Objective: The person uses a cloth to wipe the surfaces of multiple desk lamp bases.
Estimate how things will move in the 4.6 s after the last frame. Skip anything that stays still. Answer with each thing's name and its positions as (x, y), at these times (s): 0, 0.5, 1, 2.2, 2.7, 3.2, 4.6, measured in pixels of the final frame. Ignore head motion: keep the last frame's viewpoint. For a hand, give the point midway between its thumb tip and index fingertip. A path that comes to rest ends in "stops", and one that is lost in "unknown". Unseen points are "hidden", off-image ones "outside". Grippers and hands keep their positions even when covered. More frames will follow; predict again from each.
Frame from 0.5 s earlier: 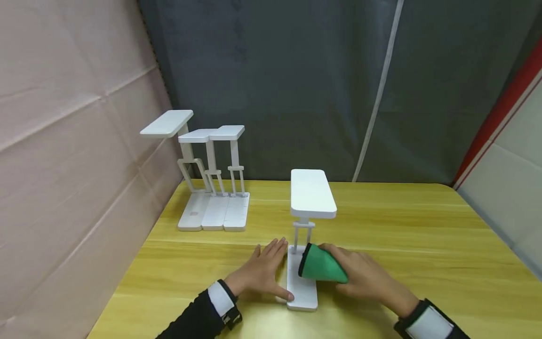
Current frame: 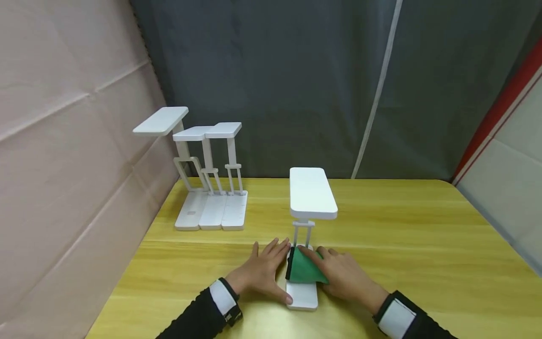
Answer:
green cloth with black trim: (305, 266) (305, 279) (314, 296) (311, 315) (301, 266) (304, 296) (324, 259)
right hand: (309, 268) (313, 279) (319, 293) (316, 309) (309, 264) (312, 296) (336, 265)

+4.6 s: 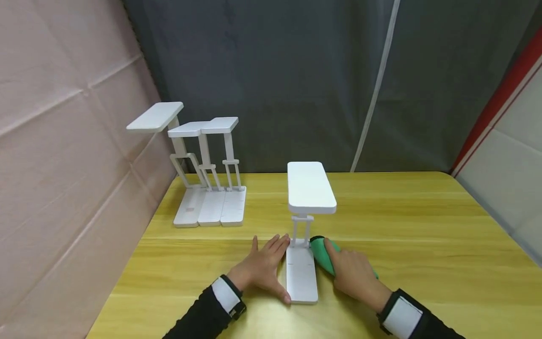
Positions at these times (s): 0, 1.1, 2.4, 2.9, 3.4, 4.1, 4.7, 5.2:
green cloth with black trim: (324, 254) (332, 242) (300, 328) (314, 322) (320, 326) (321, 320) (329, 268) (302, 259)
right hand: (336, 260) (346, 244) (310, 338) (328, 327) (328, 336) (332, 325) (333, 273) (304, 267)

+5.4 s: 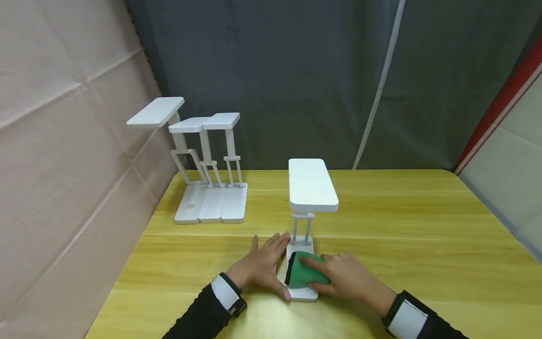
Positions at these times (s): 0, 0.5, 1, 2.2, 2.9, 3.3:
white folding desk lamp: (303, 216) (303, 215) (303, 215) (303, 216) (303, 216) (317, 205)
green cloth with black trim: (305, 271) (310, 277) (304, 259) (302, 256) (320, 313) (338, 313)
right hand: (306, 277) (313, 282) (306, 266) (305, 259) (315, 309) (336, 313)

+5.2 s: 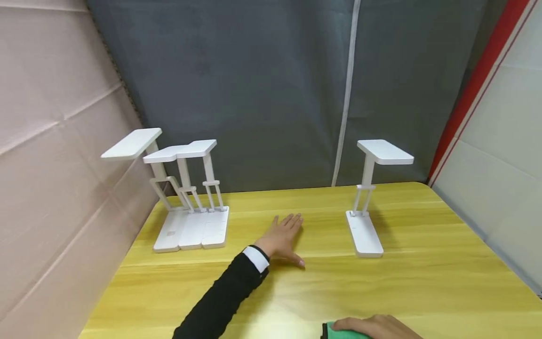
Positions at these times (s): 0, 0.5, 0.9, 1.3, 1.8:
white folding desk lamp: (211, 183) (210, 183) (213, 186) (240, 206) (272, 232)
green cloth with black trim: (342, 332) (323, 335) (329, 334) (335, 335) (340, 338)
left hand: (305, 244) (214, 237) (218, 243) (243, 273) (277, 312)

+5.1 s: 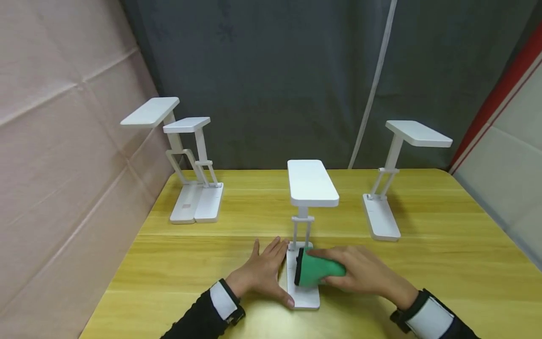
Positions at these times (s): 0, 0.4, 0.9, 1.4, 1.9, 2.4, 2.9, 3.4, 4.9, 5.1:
green cloth with black trim: (318, 268) (315, 263) (318, 285) (310, 274) (298, 275) (307, 292) (324, 278) (328, 300) (329, 270) (333, 281)
right hand: (317, 273) (316, 271) (318, 292) (311, 277) (299, 281) (306, 298) (323, 282) (325, 301) (331, 278) (334, 290)

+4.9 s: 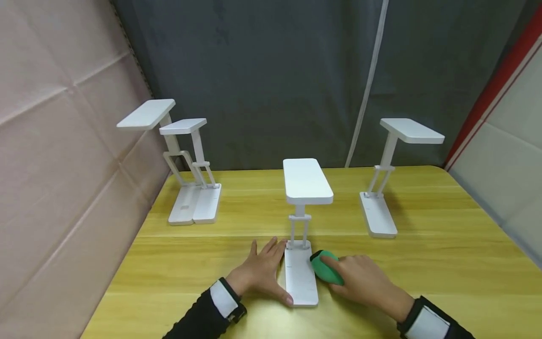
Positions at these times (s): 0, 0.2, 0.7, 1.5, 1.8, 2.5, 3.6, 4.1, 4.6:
white folding desk lamp: (300, 218) hidden hidden hidden (300, 217) (300, 217) hidden hidden (308, 200)
green cloth with black trim: (327, 267) (330, 278) (337, 281) (326, 275) (332, 307) (305, 325) (295, 324) (331, 323) (346, 317)
right hand: (329, 275) (332, 287) (336, 280) (328, 279) (331, 308) (304, 328) (293, 327) (330, 324) (345, 326)

